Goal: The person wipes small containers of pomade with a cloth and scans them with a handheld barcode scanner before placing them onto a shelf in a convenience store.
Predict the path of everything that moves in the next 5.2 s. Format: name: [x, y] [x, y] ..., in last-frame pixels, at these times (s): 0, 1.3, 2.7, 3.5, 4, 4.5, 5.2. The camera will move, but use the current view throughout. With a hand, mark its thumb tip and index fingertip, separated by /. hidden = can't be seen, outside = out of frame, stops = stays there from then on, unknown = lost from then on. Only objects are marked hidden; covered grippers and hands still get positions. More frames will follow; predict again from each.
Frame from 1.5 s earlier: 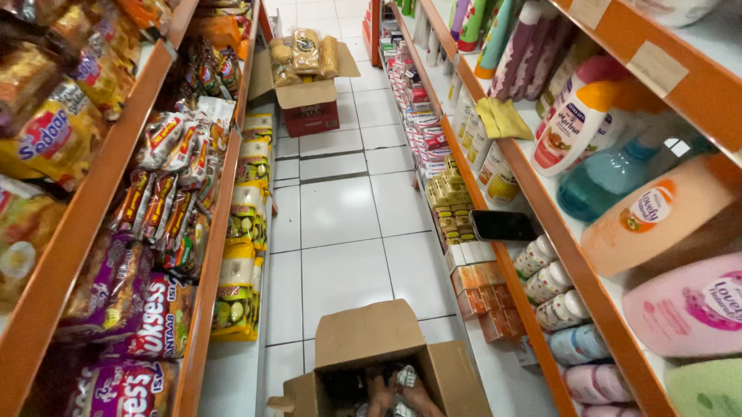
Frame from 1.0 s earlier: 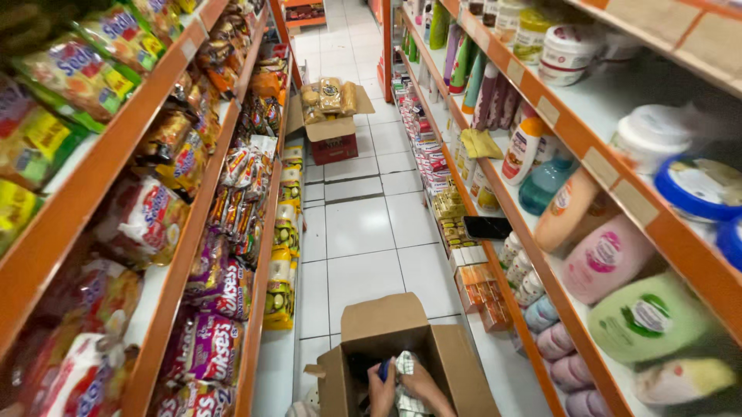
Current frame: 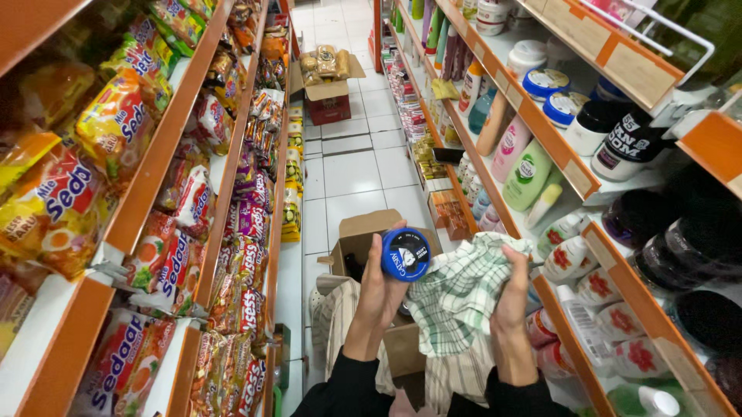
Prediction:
blue Gatsby pomade jar: [405, 255] [428, 248] [414, 236] [428, 221] [429, 218] [426, 218] [434, 231]
green and white checked cloth: [458, 292] [455, 243] [444, 241] [448, 276] [470, 239] [452, 249] [468, 289]
left hand: [373, 239]/[403, 224] [411, 243]/[422, 211] [389, 221]/[420, 198] [429, 238]/[420, 199] [432, 233]/[411, 182] [404, 226]/[423, 187] [449, 260]/[427, 197]
right hand: [505, 249]/[485, 238] [449, 240]/[446, 215] [434, 250]/[442, 200] [452, 230]/[452, 225] [463, 221]/[476, 204] [451, 246]/[454, 210] [463, 251]/[475, 227]

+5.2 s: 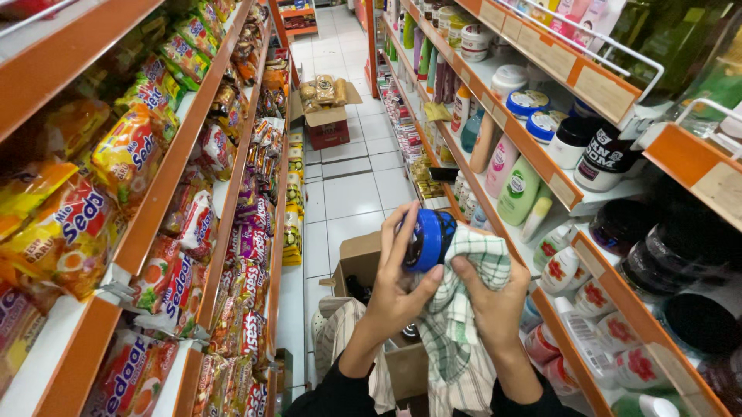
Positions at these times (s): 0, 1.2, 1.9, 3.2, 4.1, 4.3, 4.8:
blue Gatsby pomade jar: [427, 240] [438, 246] [434, 246] [427, 258] [408, 269] [400, 262] [417, 267]
green and white checked cloth: [461, 295] [465, 293] [459, 272] [458, 257] [494, 260] [443, 279] [501, 280]
left hand: [441, 266]/[418, 207] [454, 284]/[412, 213] [446, 278]/[436, 238] [449, 291]/[419, 222] [382, 286]/[419, 242] [373, 283]/[413, 229] [421, 297]/[421, 233]
right hand: [455, 258]/[466, 235] [457, 270]/[465, 242] [452, 266]/[451, 236] [424, 287]/[437, 246] [610, 201]/[563, 215] [546, 247]/[498, 201] [520, 234]/[533, 211]

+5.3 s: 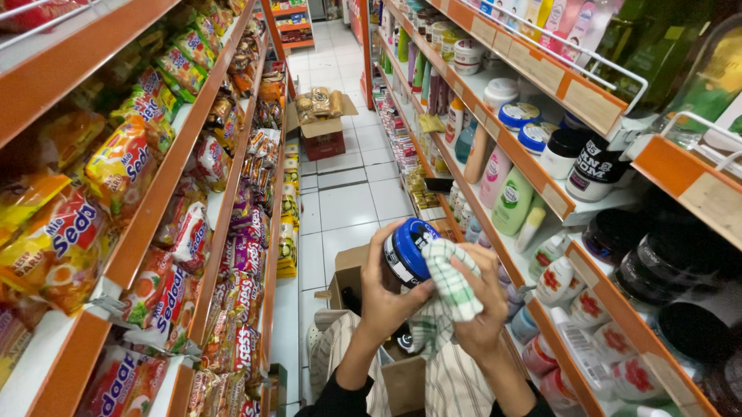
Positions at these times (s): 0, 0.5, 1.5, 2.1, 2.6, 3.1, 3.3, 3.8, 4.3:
blue Gatsby pomade jar: [410, 253] [432, 281] [463, 364] outside outside outside outside [473, 315] [393, 276]
green and white checked cloth: [448, 290] [454, 315] [506, 389] outside outside outside outside [525, 362] [440, 315]
left hand: [439, 281]/[406, 224] [459, 315]/[421, 245] [464, 404]/[464, 330] outside/[481, 389] outside outside outside/[657, 398] [484, 356]/[464, 278] [407, 297]/[390, 255]
right hand: [436, 279]/[449, 251] [465, 269]/[454, 251] [473, 373]/[468, 332] outside/[501, 403] outside outside outside [483, 356]/[497, 289] [441, 277]/[439, 237]

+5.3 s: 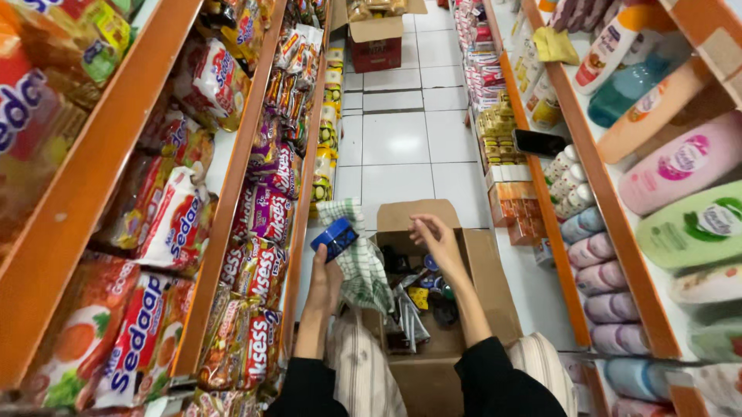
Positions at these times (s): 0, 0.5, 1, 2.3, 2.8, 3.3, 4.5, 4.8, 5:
blue Gatsby pomade jar: [335, 239] [346, 245] [343, 247] [316, 278] [337, 348] outside outside outside outside
green and white checked cloth: [357, 264] [366, 267] [364, 268] [377, 313] [411, 416] outside outside outside outside
black handheld barcode scanner: [395, 262] [392, 258] [388, 257] [429, 240] [462, 337] [507, 370] [520, 372] [530, 378] [540, 386]
left hand: [320, 246]/[341, 231] [336, 248]/[349, 244] [330, 250]/[347, 244] [282, 296]/[339, 254] [285, 380]/[356, 315] outside/[390, 373] outside outside outside
right hand: [419, 223]/[411, 219] [394, 253]/[392, 240] [379, 257]/[377, 247] [471, 255]/[473, 247] outside outside outside outside outside

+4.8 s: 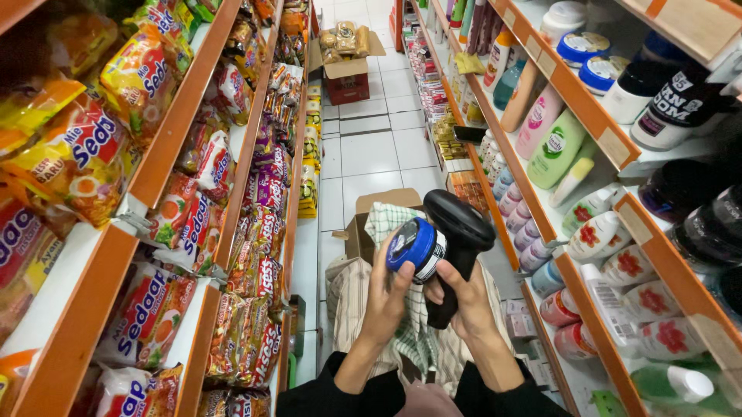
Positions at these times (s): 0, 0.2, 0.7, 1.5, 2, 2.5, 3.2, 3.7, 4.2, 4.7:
blue Gatsby pomade jar: [415, 249] [410, 250] [410, 246] [418, 235] [405, 231] [412, 245] [375, 226] stops
green and white checked cloth: [406, 301] [408, 299] [404, 297] [402, 289] [410, 309] [404, 305] [371, 252] [365, 248] [367, 251] [366, 255]
black handheld barcode scanner: [457, 241] [462, 240] [458, 241] [456, 235] [449, 235] [458, 225] [447, 253] [425, 282] [426, 285] [425, 290]
left hand: [410, 266]/[404, 230] [405, 259]/[402, 236] [389, 251]/[399, 228] [405, 243]/[408, 226] [378, 224]/[415, 225] [391, 241]/[412, 232] [364, 216]/[376, 213] [357, 206]/[370, 201] [365, 208]/[374, 202] [363, 210]/[374, 203]
right hand: [438, 264]/[434, 233] [424, 273]/[429, 229] [437, 261]/[432, 235] [451, 236]/[441, 239] [432, 240]/[429, 235] [427, 240]/[434, 233] [431, 279]/[427, 272] [418, 317]/[420, 305] [417, 325]/[421, 313] [415, 328]/[419, 316]

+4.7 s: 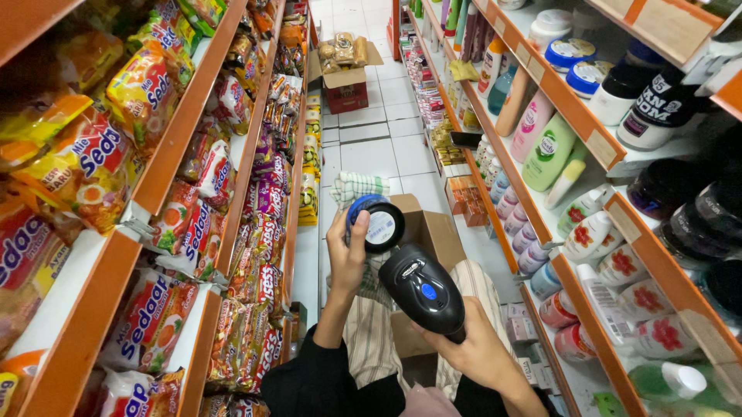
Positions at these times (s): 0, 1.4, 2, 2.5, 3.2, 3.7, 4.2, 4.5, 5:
blue Gatsby pomade jar: [376, 224] [534, 251] [664, 386] outside outside outside outside outside outside
green and white checked cloth: [366, 257] [518, 288] [660, 318] outside outside outside outside outside outside
black handheld barcode scanner: [424, 291] outside hidden hidden hidden hidden hidden hidden hidden
left hand: [363, 214]/[374, 207] [528, 234]/[541, 233] [666, 406]/[656, 342] outside outside outside outside/[688, 415] outside/[740, 366] outside
right hand: [416, 328]/[419, 317] outside outside outside outside outside outside outside outside

